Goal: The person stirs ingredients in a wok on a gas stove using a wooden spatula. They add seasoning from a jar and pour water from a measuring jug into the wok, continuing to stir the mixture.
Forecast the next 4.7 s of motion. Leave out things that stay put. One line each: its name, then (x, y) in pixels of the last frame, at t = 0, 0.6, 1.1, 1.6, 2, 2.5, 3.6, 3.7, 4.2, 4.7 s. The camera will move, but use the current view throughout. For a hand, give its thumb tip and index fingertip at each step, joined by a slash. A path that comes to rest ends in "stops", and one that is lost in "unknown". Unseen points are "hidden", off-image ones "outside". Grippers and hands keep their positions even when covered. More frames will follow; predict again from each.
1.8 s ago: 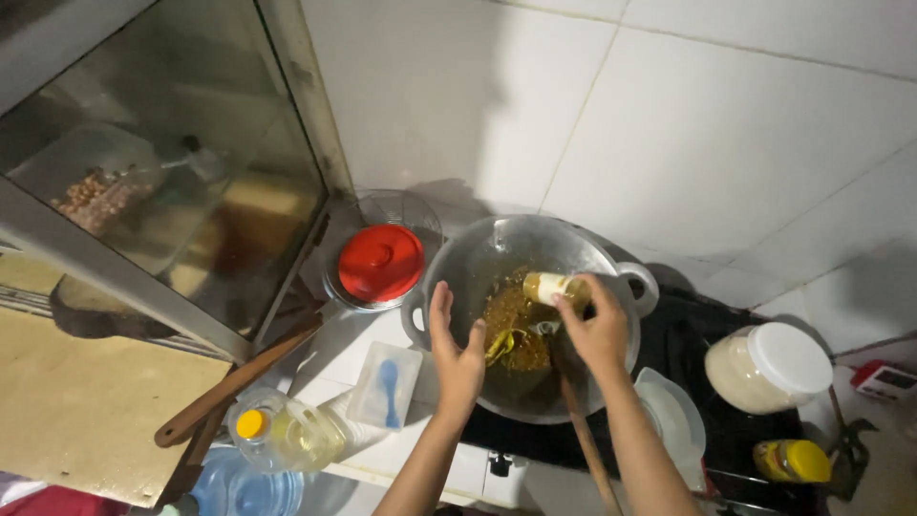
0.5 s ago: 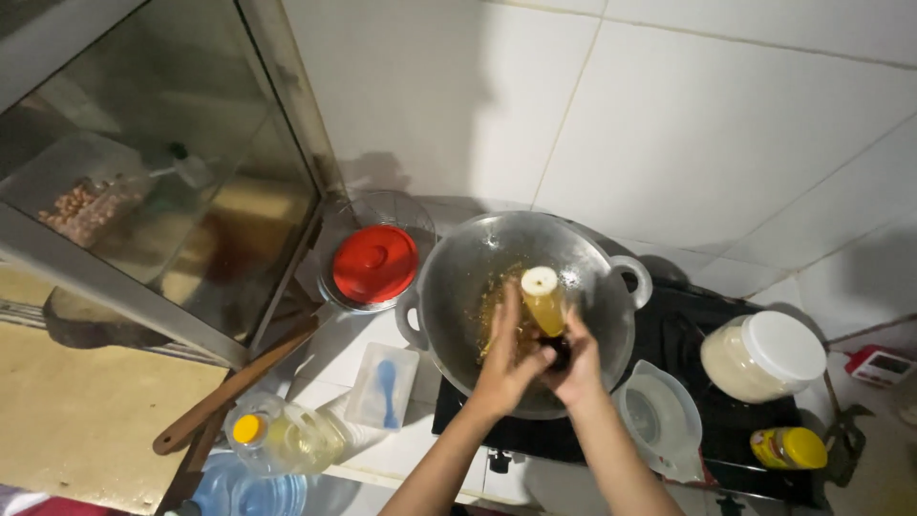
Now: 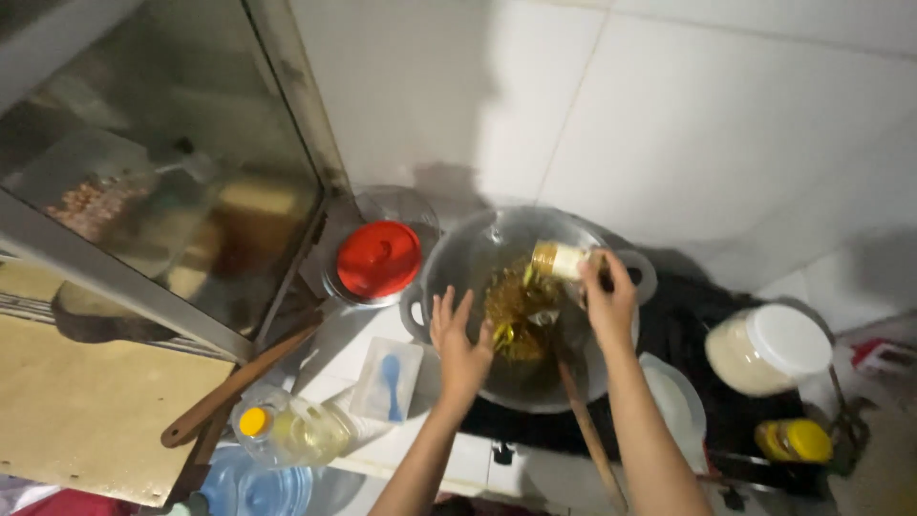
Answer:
small spice jar of yellow powder: (563, 262) (566, 273) (587, 266) (566, 281) (579, 282) (592, 287) (598, 296) (597, 305) (597, 310) (597, 290)
black spice jar cap: hidden hidden (604, 307) hidden hidden hidden hidden hidden hidden (624, 336)
left hand: (488, 325)/(469, 292) (563, 413)/(560, 413) (539, 369)/(536, 356) (539, 366)/(537, 354) (531, 365)/(528, 352) (525, 363)/(523, 351) (528, 364)/(528, 351) (528, 363)/(528, 350) (530, 363)/(528, 350) (542, 368)/(537, 351)
right hand: (575, 265)/(593, 254) (579, 272)/(584, 272) (616, 265)/(593, 270) (566, 277)/(581, 277) (571, 277)/(590, 279) (589, 288)/(604, 282) (597, 299)/(620, 279) (593, 302)/(612, 289) (589, 311)/(605, 296) (624, 293)/(610, 297)

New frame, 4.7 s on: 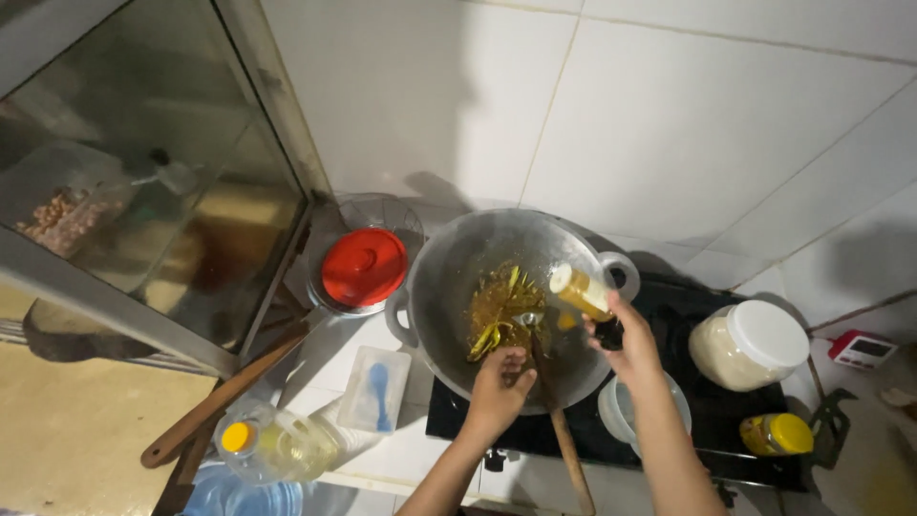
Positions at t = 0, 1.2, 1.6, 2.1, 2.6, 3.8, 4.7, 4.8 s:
small spice jar of yellow powder: (582, 291) (540, 371) (546, 434) (541, 432) (629, 454) (726, 438) stops
black spice jar cap: (609, 334) (582, 379) (586, 425) (578, 425) hidden (745, 437) stops
wooden-handled metal spatula: (556, 413) (556, 413) (556, 413) (556, 413) (556, 413) (555, 393) (553, 379) (550, 358)
left hand: (532, 371)/(525, 355) (544, 395)/(537, 363) (535, 460)/(539, 425) (529, 462)/(519, 437) (608, 465)/(609, 442) (541, 394)/(533, 372) (448, 419)/(440, 392) (460, 423)/(451, 397)
right hand: (608, 292)/(595, 297) (578, 389)/(576, 357) (568, 436)/(563, 400) (565, 447)/(563, 405) (665, 445)/(645, 432) (562, 457)/(556, 413) (576, 459)/(571, 408) (561, 433)/(557, 377)

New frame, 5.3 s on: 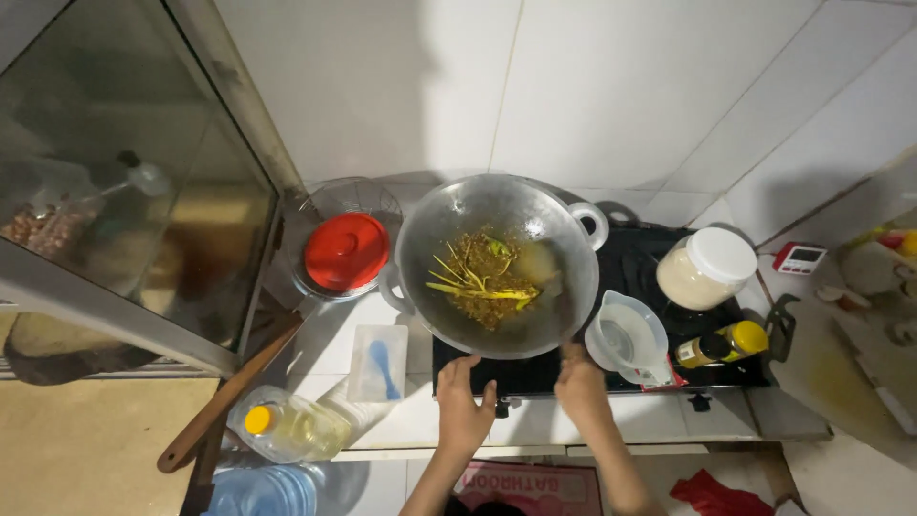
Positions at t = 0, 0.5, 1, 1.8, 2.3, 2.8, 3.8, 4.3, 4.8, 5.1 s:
wooden-handled metal spatula: (562, 310) (564, 296) (564, 301) (564, 295) (533, 319) (553, 307) (524, 313) (522, 328) (512, 349) (529, 354)
left hand: (490, 382)/(479, 358) (490, 385)/(479, 361) (487, 385)/(476, 363) (483, 384)/(471, 363) (488, 386)/(477, 363) (488, 390)/(477, 366) (487, 395)/(476, 372) (494, 394)/(483, 371) (494, 398)/(483, 374) (492, 401)/(481, 378)
right hand: (568, 370)/(563, 348) (573, 366)/(567, 328) (576, 346)/(567, 326) (581, 349)/(572, 324) (556, 375)/(558, 351) (571, 360)/(566, 337) (546, 357)/(547, 339) (548, 378)/(548, 358) (543, 385)/(537, 365) (568, 395)/(564, 375)

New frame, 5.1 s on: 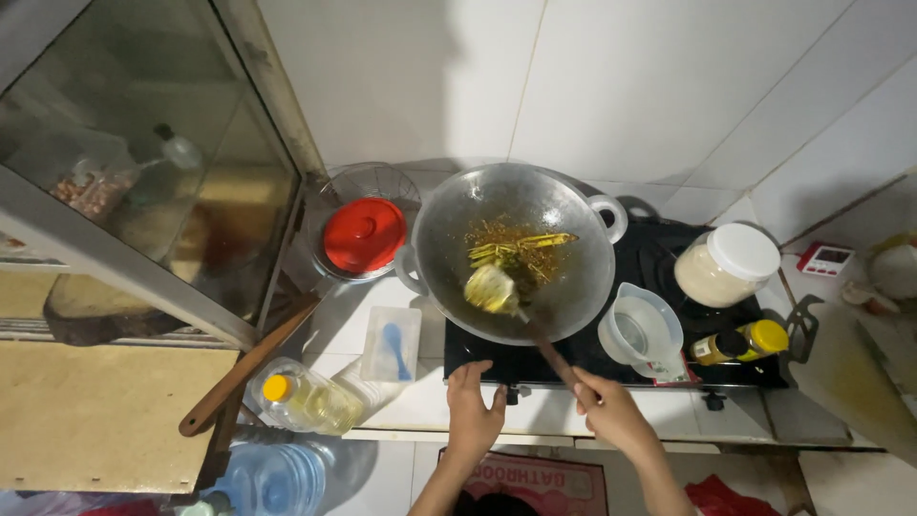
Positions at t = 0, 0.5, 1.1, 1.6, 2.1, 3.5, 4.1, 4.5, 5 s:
wooden-handled metal spatula: (542, 341) (553, 305) (581, 313) (544, 296) (544, 302) (575, 334) (531, 327) (518, 259) (589, 332)
left hand: (501, 387)/(492, 364) (504, 389)/(495, 364) (501, 387)/(490, 365) (480, 376)/(470, 356) (479, 375)/(469, 356) (492, 379)/(482, 357) (487, 380)/(477, 359) (480, 385)/(473, 365) (492, 380)/(486, 362)
right hand: (579, 385)/(575, 366) (571, 350)/(563, 321) (588, 379)/(595, 349) (572, 331)/(571, 314) (576, 365)/(563, 324) (617, 393)/(605, 363) (564, 374)/(559, 346) (533, 305)/(530, 283) (649, 389)/(630, 361)

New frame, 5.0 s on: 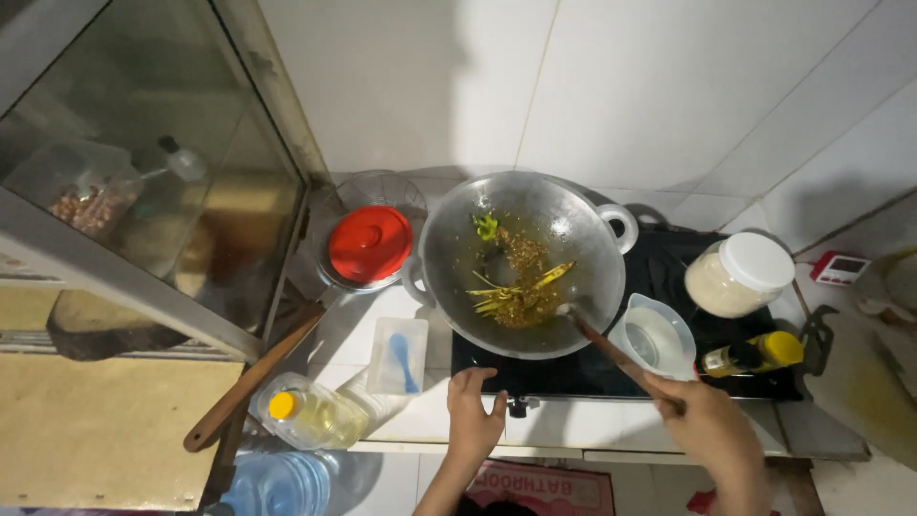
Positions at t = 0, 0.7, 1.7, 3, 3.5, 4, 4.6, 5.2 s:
wooden-handled metal spatula: (602, 344) (551, 309) (606, 320) (550, 284) (598, 333) (551, 278) (548, 328) (545, 343)
left hand: (502, 392)/(496, 373) (503, 394)/(497, 375) (512, 392)/(507, 374) (506, 389)/(499, 371) (511, 392)/(503, 373) (509, 392)/(502, 374) (513, 390)/(507, 373) (523, 392)/(517, 373)
right hand: (665, 404)/(644, 375) (575, 358)/(571, 332) (644, 374)/(620, 335) (571, 334)/(571, 310) (643, 388)/(631, 360) (567, 325)/(564, 303) (584, 377)/(575, 349) (662, 368)/(684, 355)

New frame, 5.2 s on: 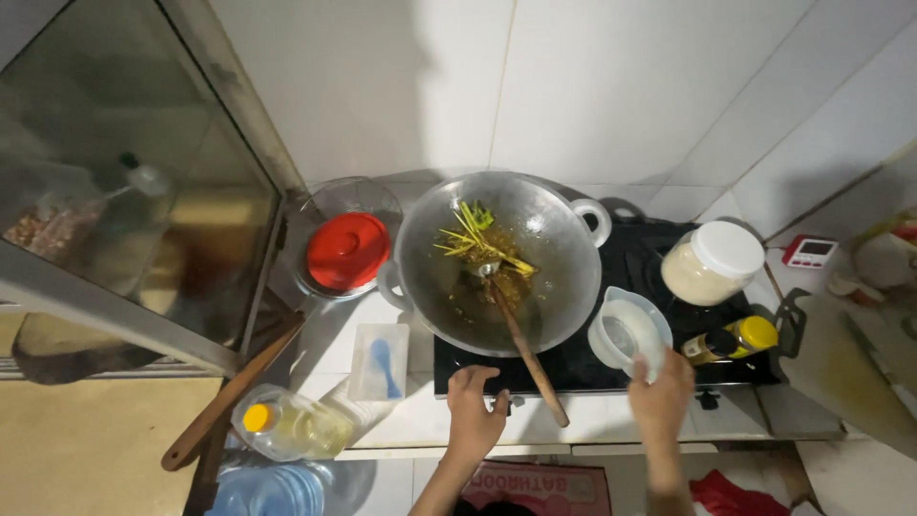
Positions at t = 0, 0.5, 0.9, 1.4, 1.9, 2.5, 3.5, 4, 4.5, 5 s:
clear plastic measuring jug: (630, 333) (637, 341) (656, 337) (634, 320) (632, 310) (629, 328) (582, 329) (523, 304) (496, 242) (559, 241)
left hand: (504, 392)/(498, 373) (522, 407)/(517, 381) (526, 411)/(520, 385) (524, 405)/(519, 381) (518, 403)/(513, 381) (519, 405)/(513, 384) (520, 412)/(514, 390) (507, 408)/(498, 386) (487, 389)/(479, 371) (487, 374)/(483, 358)
right hand: (641, 360)/(662, 345) (660, 367)/(652, 367) (691, 362)/(679, 366) (672, 322)/(672, 346) (674, 312)/(666, 330) (675, 338)/(667, 350) (619, 315)/(636, 340) (556, 287)/(570, 306) (512, 219)/(529, 238) (568, 208)/(592, 231)

